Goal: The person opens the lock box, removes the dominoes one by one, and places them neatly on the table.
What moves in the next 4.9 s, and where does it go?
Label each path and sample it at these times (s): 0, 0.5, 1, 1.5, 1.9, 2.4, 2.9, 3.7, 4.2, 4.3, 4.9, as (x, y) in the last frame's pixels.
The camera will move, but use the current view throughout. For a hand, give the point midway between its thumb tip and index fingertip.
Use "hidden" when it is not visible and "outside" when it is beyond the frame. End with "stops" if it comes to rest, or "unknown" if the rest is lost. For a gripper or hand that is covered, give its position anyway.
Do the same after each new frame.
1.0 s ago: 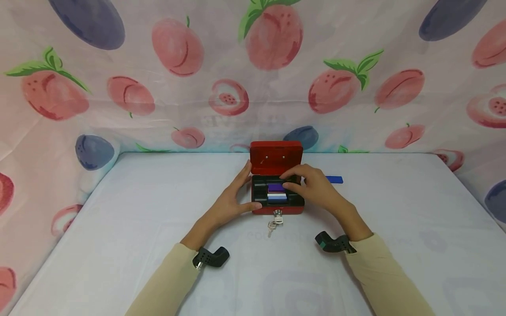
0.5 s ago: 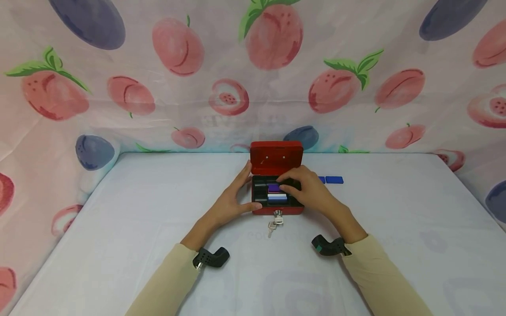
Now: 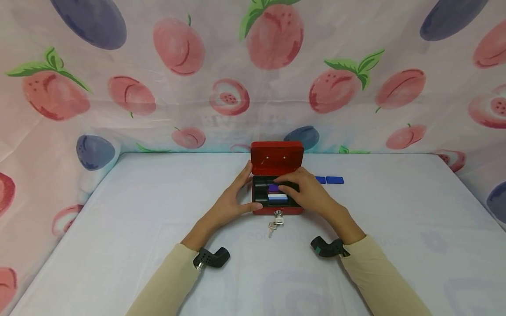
purple domino: (275, 188) (275, 188) (275, 190) (276, 190) (277, 191) (277, 192) (278, 191) (280, 184) (298, 173) (301, 172) (316, 176)
right hand: (279, 186) (278, 187) (279, 188) (279, 188) (279, 189) (279, 192) (278, 192) (283, 183) (301, 172) (304, 171) (318, 176)

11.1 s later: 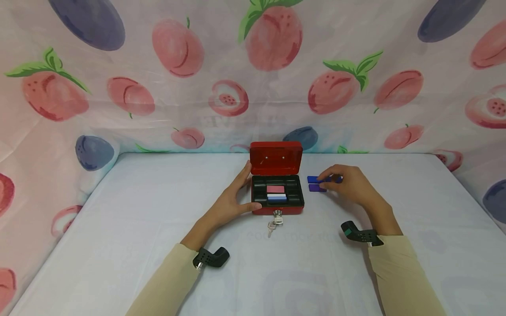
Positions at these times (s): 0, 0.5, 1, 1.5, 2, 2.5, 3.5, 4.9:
right hand: (321, 183) (320, 177) (312, 175) (297, 180) (284, 183) (277, 188) stops

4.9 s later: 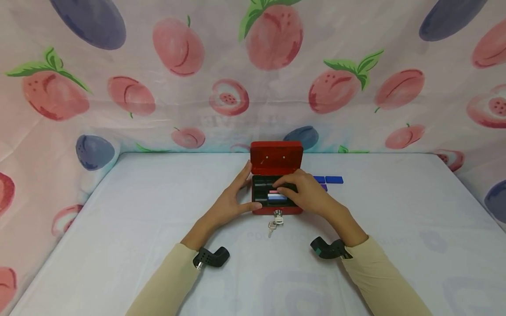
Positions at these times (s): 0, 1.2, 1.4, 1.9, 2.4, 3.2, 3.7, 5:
pink domino: (275, 191) (277, 189) (278, 186) (283, 179) (303, 174) (334, 177) (338, 185) (337, 188)
right hand: (277, 191) (277, 189) (278, 187) (284, 178) (304, 172) (337, 176) (339, 183) (338, 189)

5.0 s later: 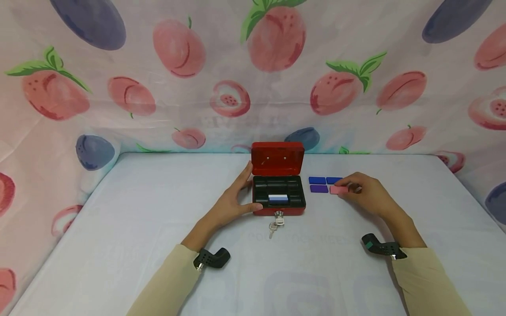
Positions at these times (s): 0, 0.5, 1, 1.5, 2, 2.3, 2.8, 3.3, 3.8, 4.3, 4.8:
right hand: (338, 190) (338, 190) (338, 190) (338, 189) (338, 190) (338, 190) (338, 190) (338, 189) (339, 185) (334, 181) (316, 179)

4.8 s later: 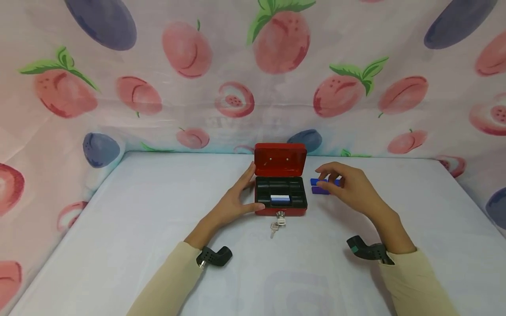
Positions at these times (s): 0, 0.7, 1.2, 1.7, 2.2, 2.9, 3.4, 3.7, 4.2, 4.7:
right hand: (318, 180) (289, 193) (284, 199) (283, 202) (284, 203) (284, 202) (284, 200) (285, 199) (289, 194) (292, 193)

